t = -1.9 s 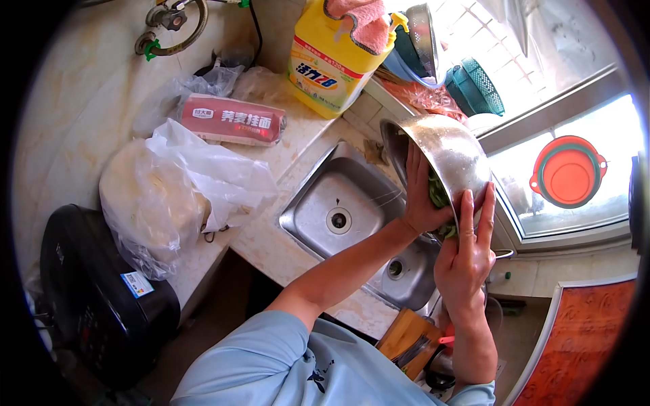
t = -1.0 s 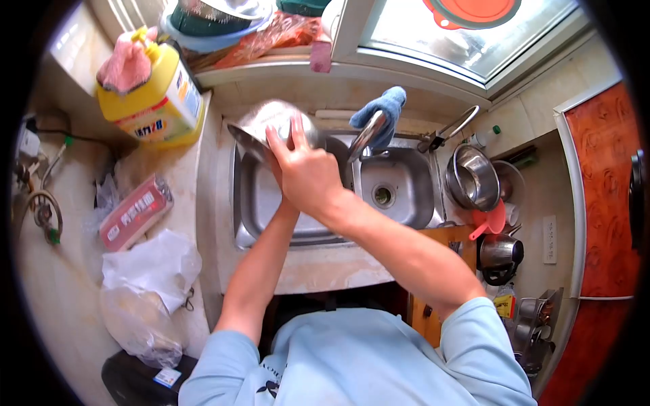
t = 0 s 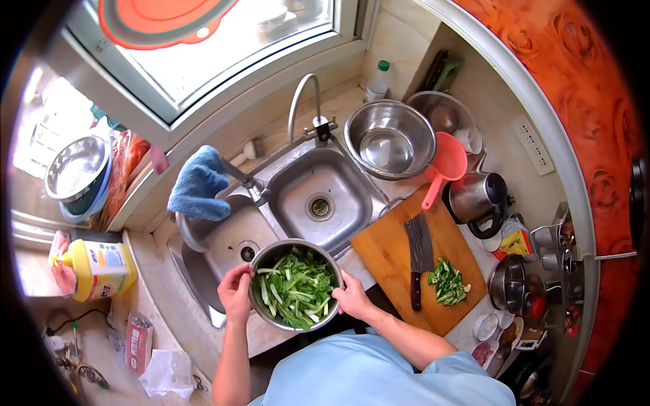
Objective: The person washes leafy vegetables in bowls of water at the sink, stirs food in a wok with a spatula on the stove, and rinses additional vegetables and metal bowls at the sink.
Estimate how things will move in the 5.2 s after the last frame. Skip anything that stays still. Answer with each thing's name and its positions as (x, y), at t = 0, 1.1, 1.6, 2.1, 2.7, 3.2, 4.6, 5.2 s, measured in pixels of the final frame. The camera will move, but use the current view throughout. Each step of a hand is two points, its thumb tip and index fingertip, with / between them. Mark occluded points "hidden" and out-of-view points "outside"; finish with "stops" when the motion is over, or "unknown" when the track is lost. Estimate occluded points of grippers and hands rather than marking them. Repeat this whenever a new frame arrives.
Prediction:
steel bowl of chopped greens: (296, 285) (321, 297) stops
large empty steel bowl: (390, 139) (390, 139) (418, 140) (419, 146) (383, 149) (383, 141) stops
smaller empty steel bowl: hidden hidden (366, 157) (328, 187) (273, 243) (191, 266) (218, 251) (206, 263)
left hand: (249, 273)/(250, 264) (247, 277)/(243, 272) (368, 166)/(363, 170) (297, 199)/(293, 203) (244, 270)/(237, 269) (191, 285)/(192, 287) (225, 265)/(217, 249) (177, 274)/(173, 268)
right hand: (335, 292)/(328, 270) (367, 209)/(369, 213) (460, 166)/(459, 166) (458, 168)/(456, 170) (406, 173)/(405, 174) (264, 210)/(261, 187) (231, 246)/(230, 238) (239, 256)/(242, 256)

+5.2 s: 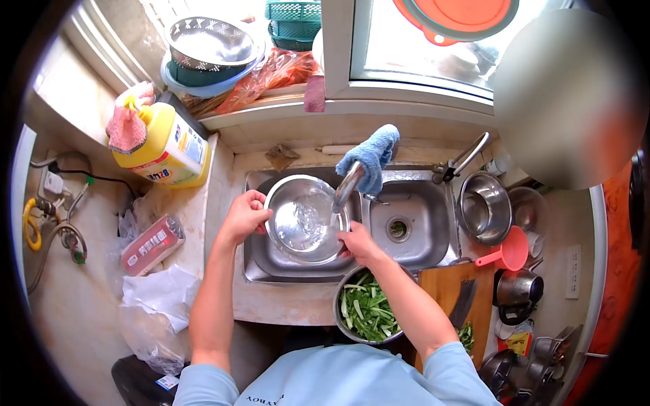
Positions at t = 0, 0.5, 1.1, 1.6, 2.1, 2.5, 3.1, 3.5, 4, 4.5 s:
large empty steel bowl: (484, 208) (484, 208) (485, 205) (495, 216) (511, 218) (514, 210) (490, 214) stops
smaller empty steel bowl: (305, 219) (304, 232) (283, 230) (233, 193) (458, 243) (461, 215) hidden hidden hidden hidden
left hand: (273, 212)/(268, 203) (281, 218)/(279, 218) (268, 254)/(267, 261) (189, 245)/(183, 226) (422, 244)/(415, 237) (452, 218)/(448, 215) (401, 207)/(396, 209) (374, 237)/(373, 234) (410, 204)/(406, 202) (412, 217)/(414, 219)
right hand: (336, 231)/(338, 233) (465, 239)/(456, 241) (484, 226)/(481, 227) (496, 237)/(499, 243) (521, 241)/(521, 250) (531, 244)/(525, 247) (512, 242)/(503, 248) (406, 322)/(403, 322) (404, 322)/(402, 318) (406, 322)/(400, 317)

